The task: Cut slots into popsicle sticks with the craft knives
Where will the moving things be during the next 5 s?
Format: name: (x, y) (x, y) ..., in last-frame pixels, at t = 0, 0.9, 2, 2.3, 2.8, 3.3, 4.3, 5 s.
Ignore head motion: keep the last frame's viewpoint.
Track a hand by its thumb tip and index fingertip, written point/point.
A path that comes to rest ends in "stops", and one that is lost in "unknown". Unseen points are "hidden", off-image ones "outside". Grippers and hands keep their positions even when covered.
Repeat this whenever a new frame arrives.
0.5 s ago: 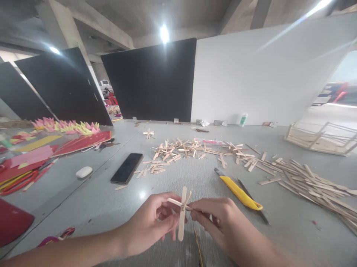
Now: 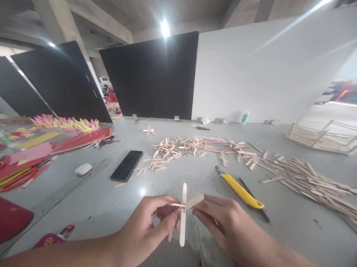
interlocked popsicle stick star: (184, 208) (183, 211) (185, 209) (183, 212) (182, 212) (194, 192) (198, 187) (198, 188)
left hand: (179, 214)/(188, 214) (187, 218)/(188, 234) outside/(178, 176) outside/(177, 180) (191, 266)/(179, 186) (161, 197)/(167, 171) (174, 207)/(179, 182) (172, 219)/(185, 215)
right hand: (195, 211)/(192, 223) (199, 221)/(191, 226) (208, 215)/(191, 205) (207, 223)/(191, 212) (207, 225)/(191, 217) (215, 201)/(204, 204) (219, 199)/(211, 206) (229, 201)/(205, 190)

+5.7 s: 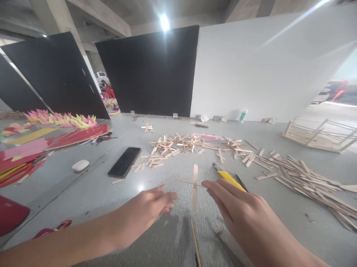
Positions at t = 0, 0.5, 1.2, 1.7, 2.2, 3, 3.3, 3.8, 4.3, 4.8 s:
interlocked popsicle stick star: (195, 185) (194, 186) (192, 189) (191, 193) (189, 192) (181, 206) (181, 207) (184, 206) (183, 207) (182, 208)
left hand: (162, 211)/(180, 201) (156, 222)/(171, 194) (152, 220)/(167, 183) (165, 201)/(163, 213) (173, 204)/(154, 223) (179, 220)/(165, 253) (174, 222)/(166, 249) (174, 217)/(168, 236) (172, 219)/(168, 238) (174, 228)/(166, 243)
right hand: (225, 198)/(202, 186) (224, 197)/(201, 187) (225, 200)/(199, 193) (226, 205)/(202, 203) (217, 203)/(198, 198) (204, 238)/(186, 212) (201, 236)/(185, 209) (205, 228)/(190, 212) (201, 245)/(186, 230) (203, 219)/(190, 206)

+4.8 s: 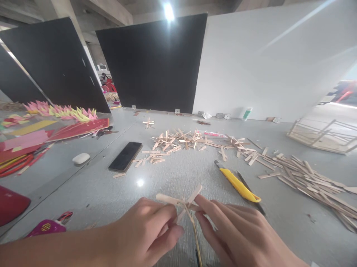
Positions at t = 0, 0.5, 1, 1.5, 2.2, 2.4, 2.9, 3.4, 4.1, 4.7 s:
interlocked popsicle stick star: (185, 205) (188, 210) (188, 199) (186, 211) (182, 210) (182, 214) (183, 209) (182, 210) (184, 208) (185, 206)
left hand: (176, 224)/(168, 239) (194, 229)/(185, 246) (189, 209)/(179, 233) (196, 237)/(196, 231) (191, 218)/(190, 227) (194, 224)/(192, 242) (188, 213)/(192, 229) (188, 209)/(192, 245) (185, 211)/(186, 232) (187, 219)/(185, 202)
right hand: (207, 217)/(194, 203) (197, 221)/(198, 240) (200, 215)/(206, 232) (195, 216)/(198, 237) (199, 221)/(201, 242) (195, 222)/(197, 244) (196, 219)/(198, 238) (194, 224)/(186, 215) (201, 215)/(203, 242) (201, 213)/(205, 238)

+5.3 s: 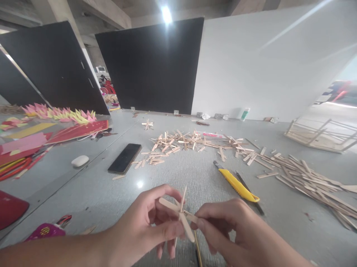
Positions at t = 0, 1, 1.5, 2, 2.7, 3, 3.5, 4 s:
interlocked popsicle stick star: (181, 213) (182, 211) (182, 219) (181, 218) (181, 218) (181, 217) (180, 217) (185, 231)
left hand: (190, 224)/(183, 208) (183, 220)/(179, 211) (187, 232)/(181, 223) (183, 229)/(179, 221) (183, 224)/(179, 219) (184, 224)/(180, 216) (185, 227)/(180, 218) (190, 241)/(186, 230)
right hand: (197, 222)/(200, 249) (194, 213)/(194, 224) (202, 217)/(196, 237) (201, 220)/(192, 234) (200, 217)/(191, 232) (200, 217)/(194, 235) (196, 223)/(190, 216) (202, 216)/(190, 207)

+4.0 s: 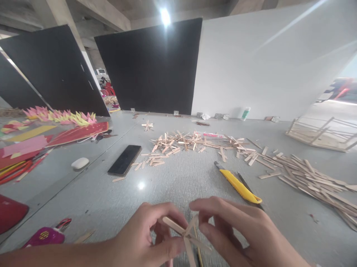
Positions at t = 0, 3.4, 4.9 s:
interlocked popsicle stick star: (186, 235) (187, 260) (185, 258)
left hand: (191, 245)/(186, 233) (190, 240)/(181, 254) (190, 239)/(183, 256)
right hand: (203, 219)/(190, 210) (201, 235)/(201, 253) (197, 236)/(197, 255)

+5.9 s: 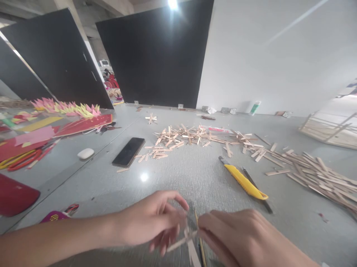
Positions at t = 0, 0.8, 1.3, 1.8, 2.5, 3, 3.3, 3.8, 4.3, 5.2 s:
interlocked popsicle stick star: (185, 228) (187, 195) (179, 180) (178, 183) (181, 179) (181, 182) (182, 179) (182, 182) (181, 182) (179, 179)
left hand: (191, 212)/(188, 217) (186, 194)/(182, 212) (177, 178)/(180, 182) (164, 170)/(175, 167) (174, 176)/(175, 168) (182, 187)/(179, 179) (183, 189)/(182, 182) (184, 187)/(184, 185) (184, 190)/(182, 184) (172, 173)/(171, 159)

